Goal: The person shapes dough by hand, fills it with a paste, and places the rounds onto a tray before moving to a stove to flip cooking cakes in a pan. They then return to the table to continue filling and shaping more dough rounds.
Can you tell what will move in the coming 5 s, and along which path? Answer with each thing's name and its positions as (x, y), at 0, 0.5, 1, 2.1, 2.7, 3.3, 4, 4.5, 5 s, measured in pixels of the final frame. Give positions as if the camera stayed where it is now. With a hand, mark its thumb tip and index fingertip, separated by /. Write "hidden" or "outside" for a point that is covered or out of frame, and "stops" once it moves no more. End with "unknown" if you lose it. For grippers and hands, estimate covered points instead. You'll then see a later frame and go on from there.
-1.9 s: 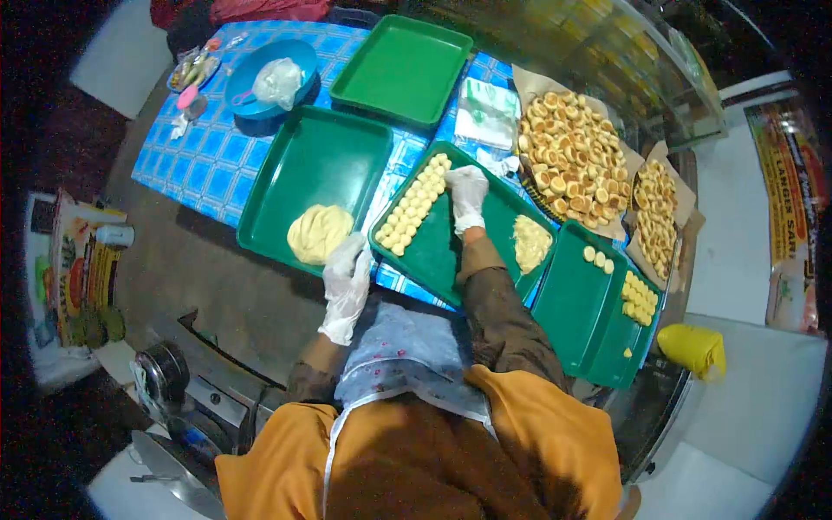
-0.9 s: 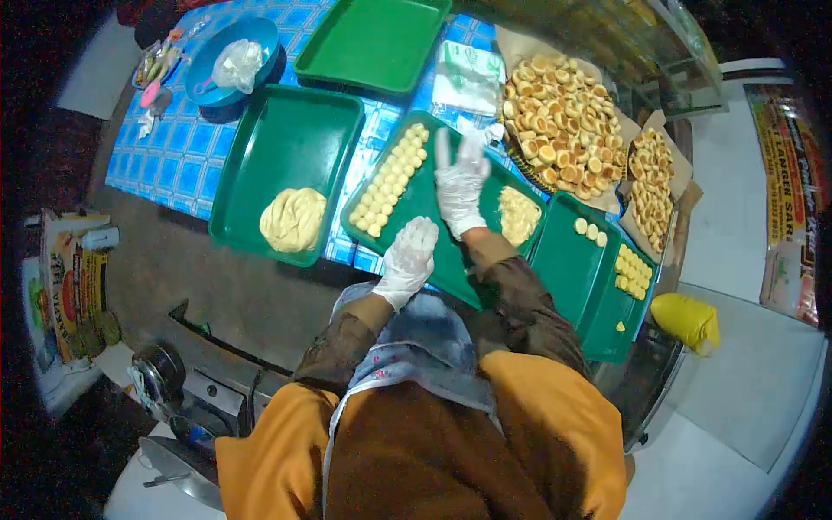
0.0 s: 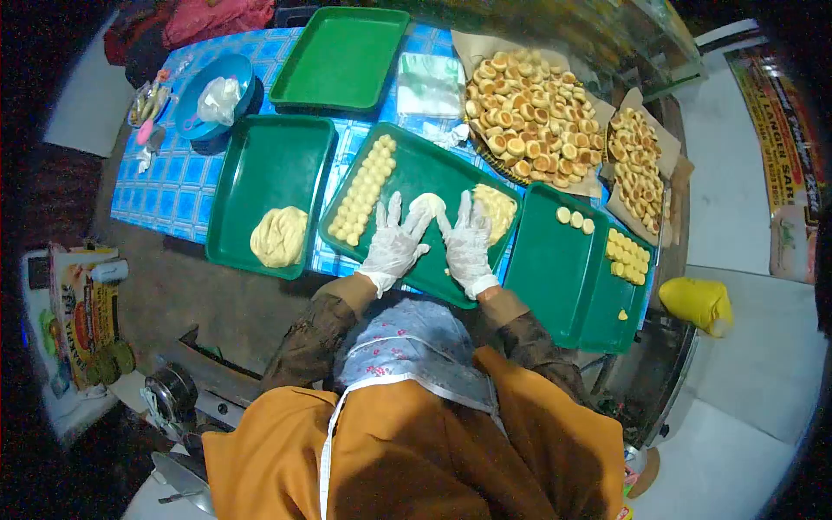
left hand: (425, 248)/(428, 211) (430, 239)/(427, 201) (442, 244)/(435, 207) (435, 227)/(429, 191) (425, 221)/(423, 198) (408, 218)/(404, 210) (414, 203)/(411, 206) (419, 196)/(416, 199) (418, 207)/(420, 205)
right hand: (454, 237)/(442, 206) (434, 165)/(423, 137) (468, 172)/(472, 137) (615, 269)/(628, 274) (617, 266)/(630, 273) (413, 176)/(422, 150) (439, 209)/(446, 186) (427, 209)/(429, 194) (429, 205)/(430, 198)

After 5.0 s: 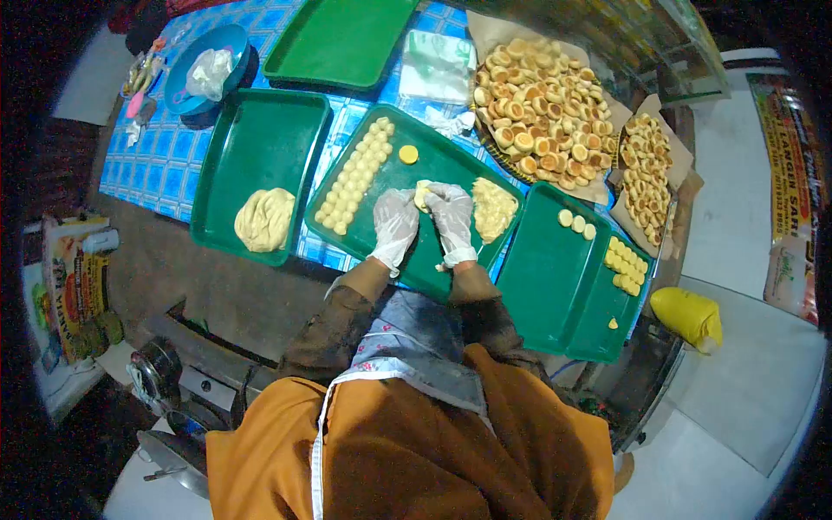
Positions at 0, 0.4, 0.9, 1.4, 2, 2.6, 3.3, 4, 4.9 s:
pale dough piece: (422, 195) (426, 198) (428, 205) (415, 221) (418, 243) (425, 244) (433, 235) stops
left hand: (413, 198)/(415, 196) (418, 197)/(424, 196) (422, 198)/(425, 193) (417, 221)/(416, 215) (423, 226)/(425, 215) (424, 229)/(431, 223) (428, 243)/(440, 231) (431, 239)/(443, 228) (427, 235)/(440, 230)
right hand: (424, 196)/(427, 188) (433, 195)/(431, 191) (444, 200)/(434, 197) (421, 234)/(418, 224) (430, 238)/(431, 219) (437, 247)/(431, 225) (462, 235)/(434, 216) (440, 252)/(437, 228) (434, 254)/(434, 223)

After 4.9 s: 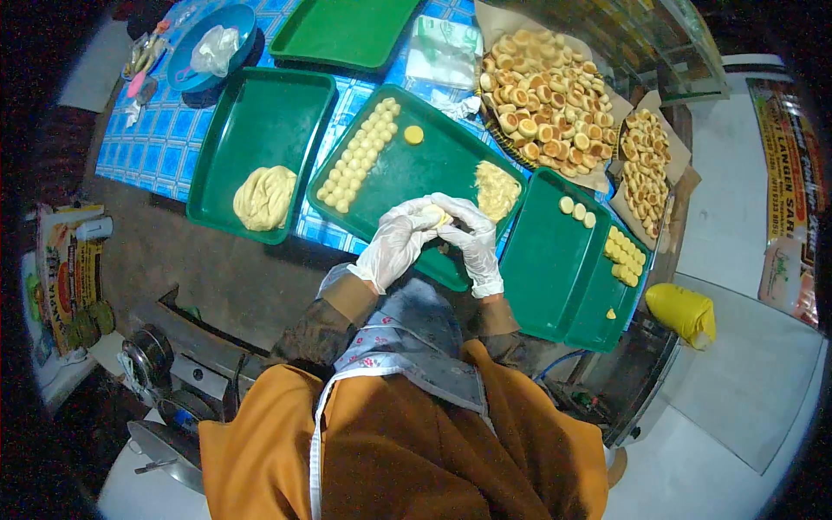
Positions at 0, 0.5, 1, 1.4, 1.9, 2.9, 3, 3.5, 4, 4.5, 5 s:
pale dough piece: (438, 217) (435, 218) (433, 220) (431, 225) (432, 222) (427, 214) (427, 214) (418, 212) (426, 225) (438, 210) (444, 201)
left hand: (434, 211)/(446, 207) (423, 212)/(438, 202) (425, 212)/(430, 201) (426, 216)/(434, 203) (441, 232)/(446, 213) (437, 214)/(438, 207) (436, 215)/(437, 208) (411, 206)/(420, 195) (428, 207)/(439, 201) (425, 184)/(442, 177) (438, 196)/(444, 173)
right hand: (440, 231)/(440, 200) (439, 227)/(444, 213) (436, 228)/(443, 214) (437, 232)/(444, 219) (446, 222)/(447, 211) (445, 217)/(442, 214) (445, 214)/(441, 214) (445, 251)/(446, 247) (437, 222)/(438, 203) (481, 203)/(471, 172) (455, 216)/(474, 184)

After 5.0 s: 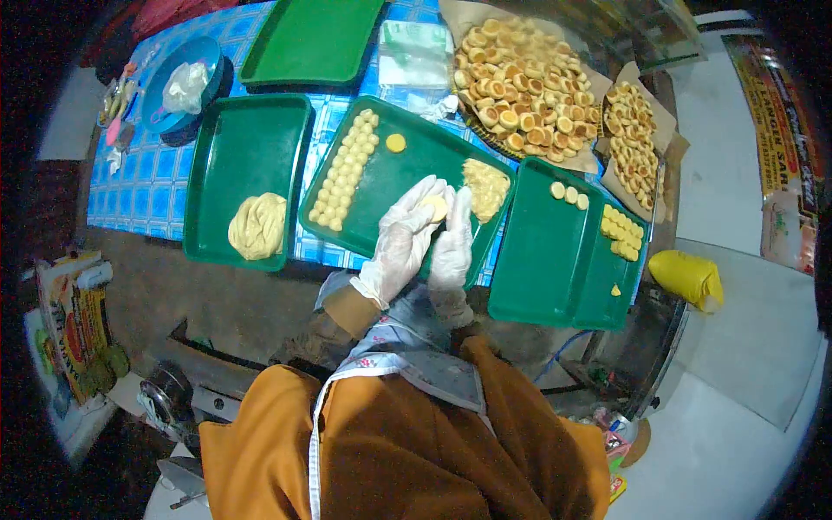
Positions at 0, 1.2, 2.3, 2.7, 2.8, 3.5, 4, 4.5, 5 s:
pale dough piece: (434, 208) (465, 229) (537, 182) stops
left hand: (427, 205)/(430, 180) (466, 225)/(476, 205) (387, 198)/(405, 196) (335, 222)/(354, 213) (320, 224)/(337, 213) (375, 234)/(370, 206) (386, 238)/(389, 212) (385, 238)/(384, 212) (417, 244)/(409, 204)
right hand: (447, 224)/(462, 188) (461, 243)/(491, 196) (547, 187)/(549, 184) (541, 184)/(548, 172) (486, 179)/(488, 159) (399, 184)/(405, 178) (400, 151)/(382, 125) (389, 161)/(373, 134) (439, 226)/(417, 198)

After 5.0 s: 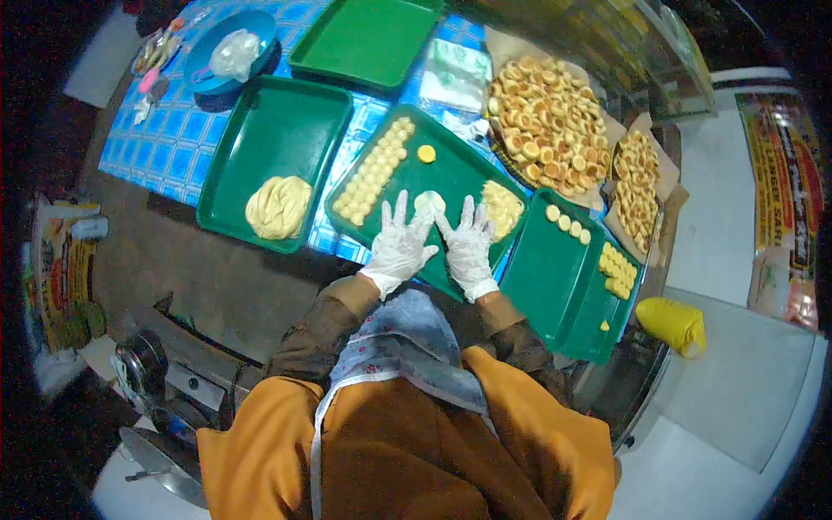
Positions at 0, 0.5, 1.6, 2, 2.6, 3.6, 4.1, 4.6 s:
yellow filling disc: (426, 153) (426, 153) (426, 153) (426, 153) (435, 156) (435, 208) (439, 206) (432, 210)
left hand: (433, 251)/(432, 211) (436, 244)/(437, 212) (429, 247)/(430, 211) (439, 251)/(442, 214) (424, 226)/(418, 210) (417, 213)/(412, 212) (428, 200)/(426, 204) (427, 211)/(427, 213)
right hand: (455, 238)/(440, 208) (459, 225)/(443, 195) (454, 244)/(435, 214) (454, 217)/(445, 195) (426, 160)/(434, 142) (442, 209)/(445, 190) (434, 211)/(436, 199) (437, 206)/(436, 201)

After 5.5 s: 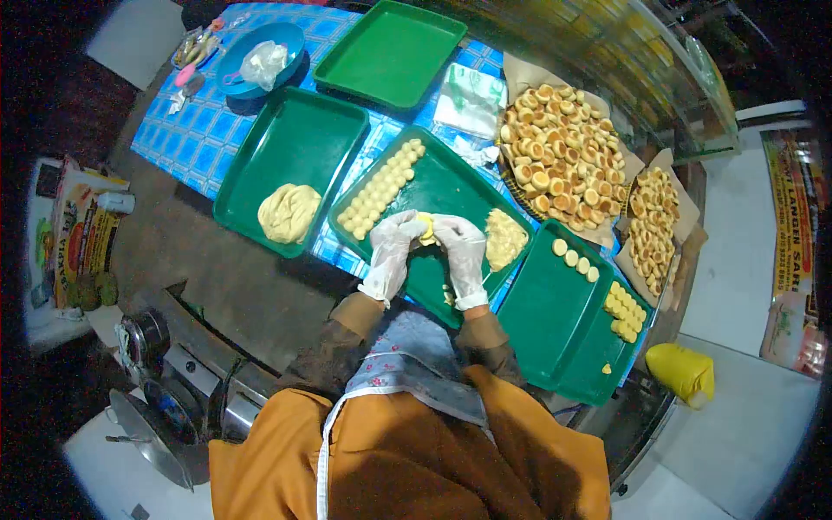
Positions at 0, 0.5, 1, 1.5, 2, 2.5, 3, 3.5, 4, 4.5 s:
yellow filling disc: (426, 230) (423, 247) (408, 260) hidden hidden hidden hidden (435, 253) hidden hidden
pale dough piece: (425, 229) (420, 248) (408, 260) (402, 252) (403, 248) (410, 247) (417, 245) (435, 253) (439, 275) (451, 268)
left hand: (420, 225)/(422, 215) (416, 245)/(423, 228) (413, 248)/(420, 234) (408, 235)/(415, 233) (410, 233)/(418, 233) (420, 236)/(420, 233) (420, 246)/(423, 231) (432, 266)/(432, 242) (435, 264)/(439, 263) (450, 280)/(450, 265)
right hand: (437, 227)/(434, 220) (439, 242)/(427, 229) (420, 253)/(413, 241) (414, 246)/(413, 236) (417, 239)/(417, 232) (423, 238)/(425, 237) (453, 284)/(450, 277) (457, 271)/(460, 256) (450, 269)/(448, 263) (463, 283)/(467, 265)

